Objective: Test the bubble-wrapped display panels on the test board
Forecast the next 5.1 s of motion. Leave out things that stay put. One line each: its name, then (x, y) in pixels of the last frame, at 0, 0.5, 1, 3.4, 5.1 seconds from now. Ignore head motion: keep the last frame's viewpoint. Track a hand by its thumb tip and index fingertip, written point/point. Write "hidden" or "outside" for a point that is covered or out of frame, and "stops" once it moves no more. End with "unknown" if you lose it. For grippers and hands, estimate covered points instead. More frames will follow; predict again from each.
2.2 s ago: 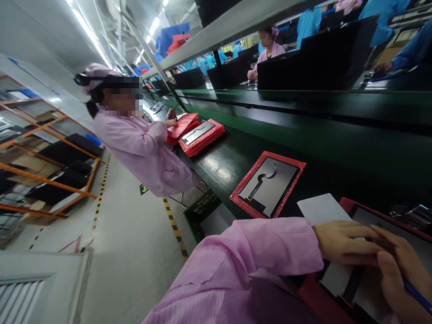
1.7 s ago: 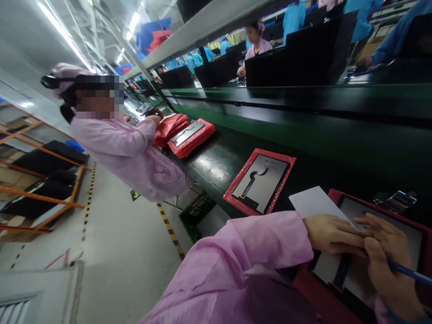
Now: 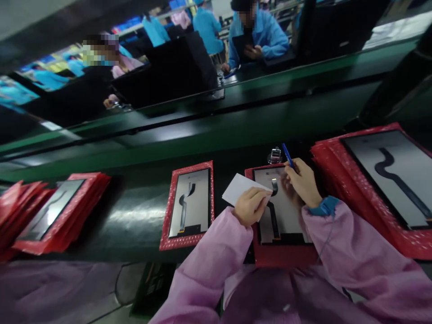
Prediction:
blue pen: (289, 157) (300, 159) (301, 169) hidden hidden
left hand: (266, 198)/(272, 196) (267, 200)/(273, 199) (310, 239)/(310, 216) unknown
right hand: (286, 166)/(285, 167) (302, 170)/(299, 154) (268, 187)/(262, 178) unknown

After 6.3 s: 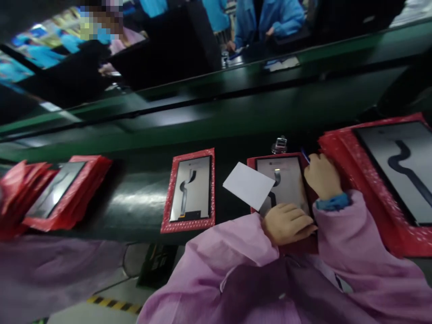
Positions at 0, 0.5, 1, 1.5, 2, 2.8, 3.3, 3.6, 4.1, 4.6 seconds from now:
white paper card: (248, 185) (247, 184) (238, 177) (239, 176) (239, 177) (242, 177) (240, 182) (230, 195) (234, 202) (235, 199)
blue pen: (306, 157) (293, 159) (294, 158) (292, 156) (258, 171) (263, 166) (272, 161) (271, 161) (285, 157) (292, 155)
left hand: (318, 228)/(310, 223) (252, 177)/(245, 163) (242, 167)/(231, 158) (243, 167)/(232, 157) (246, 168)/(235, 157) (247, 166)/(241, 157) (240, 176)/(230, 166) (230, 197)/(238, 182) (247, 210)/(245, 191) (249, 206)/(246, 188)
right hand: (311, 165)/(310, 162) (298, 164)/(294, 161) (307, 162)/(305, 147) (301, 162)/(299, 149) (265, 171)/(260, 168) (264, 170)/(262, 166) (274, 163)/(270, 161) (273, 164)/(269, 163) (291, 162)/(289, 162) (298, 159)/(298, 155)

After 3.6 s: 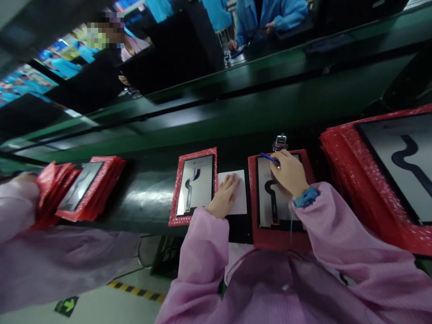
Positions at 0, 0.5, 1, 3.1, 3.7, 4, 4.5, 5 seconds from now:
blue pen: (271, 158) (285, 155) (292, 152) (296, 145) (295, 146) (294, 142) (296, 141) (299, 140)
left hand: (232, 194)/(240, 179) (249, 206)/(246, 188) (250, 202)/(248, 185) (258, 203)/(249, 184) stops
right hand: (273, 162)/(269, 161) (291, 159)/(289, 159) (299, 157)/(299, 153) (292, 153)/(297, 153) (292, 149)/(298, 151) (295, 149)/(297, 151) (298, 147)/(299, 151) (297, 146)/(300, 148)

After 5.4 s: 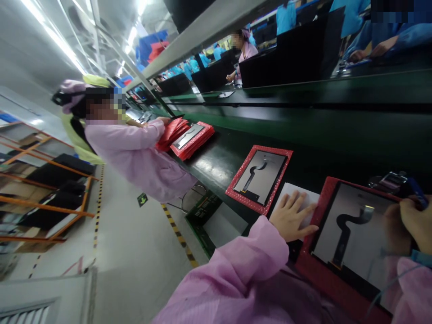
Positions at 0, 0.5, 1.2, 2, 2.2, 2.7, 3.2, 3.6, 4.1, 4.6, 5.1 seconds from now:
blue pen: (417, 190) (414, 193) (416, 191) (407, 187) stops
right hand: (409, 197)/(414, 200) (401, 194)/(405, 200) (406, 198)/(407, 199) (400, 199)/(408, 195) (400, 199)/(406, 197) (402, 197)/(409, 196) (400, 197)/(408, 196) (402, 196)/(408, 196) (401, 196)/(408, 197) (401, 196)/(407, 197) (402, 198)/(404, 198)

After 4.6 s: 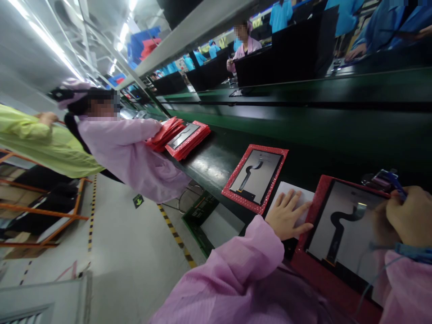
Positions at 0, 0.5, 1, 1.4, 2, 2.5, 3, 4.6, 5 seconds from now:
blue pen: (399, 186) (398, 187) (399, 186) (398, 187) (396, 187) (396, 187) (397, 189) (386, 188) (410, 189)
right hand: (392, 193)/(398, 193) (393, 194)/(395, 194) (393, 194)/(395, 195) (393, 195)/(392, 194) (392, 197)/(390, 189) (393, 196)/(389, 192) (390, 195)/(387, 194) (387, 197)/(383, 191) (416, 205)/(403, 196)

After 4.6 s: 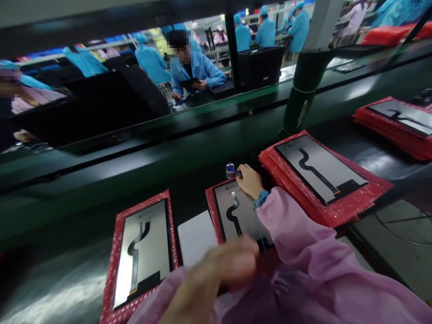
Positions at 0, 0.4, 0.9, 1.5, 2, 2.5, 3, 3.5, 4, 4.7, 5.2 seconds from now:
blue pen: (236, 172) (240, 167) (247, 168) (255, 170) (255, 170) (255, 170) (255, 170) (255, 170) hidden hidden hidden
left hand: (248, 309)/(226, 237) (227, 204)/(228, 194) (231, 208)/(231, 198) (232, 206)/(231, 201) (231, 206)/(231, 207) (233, 207)/(232, 206) (235, 208)/(233, 205) (235, 208)/(233, 205) (236, 205)/(235, 203) stops
right hand: (239, 176)/(237, 173) (248, 172)/(243, 170) (251, 173)/(245, 167) (234, 196)/(228, 199) (232, 195)/(230, 197) (230, 194)/(232, 196) (227, 194)/(234, 197) (225, 193)/(230, 191) (227, 192)/(223, 186) (223, 196)/(227, 188) (222, 199)/(228, 189)

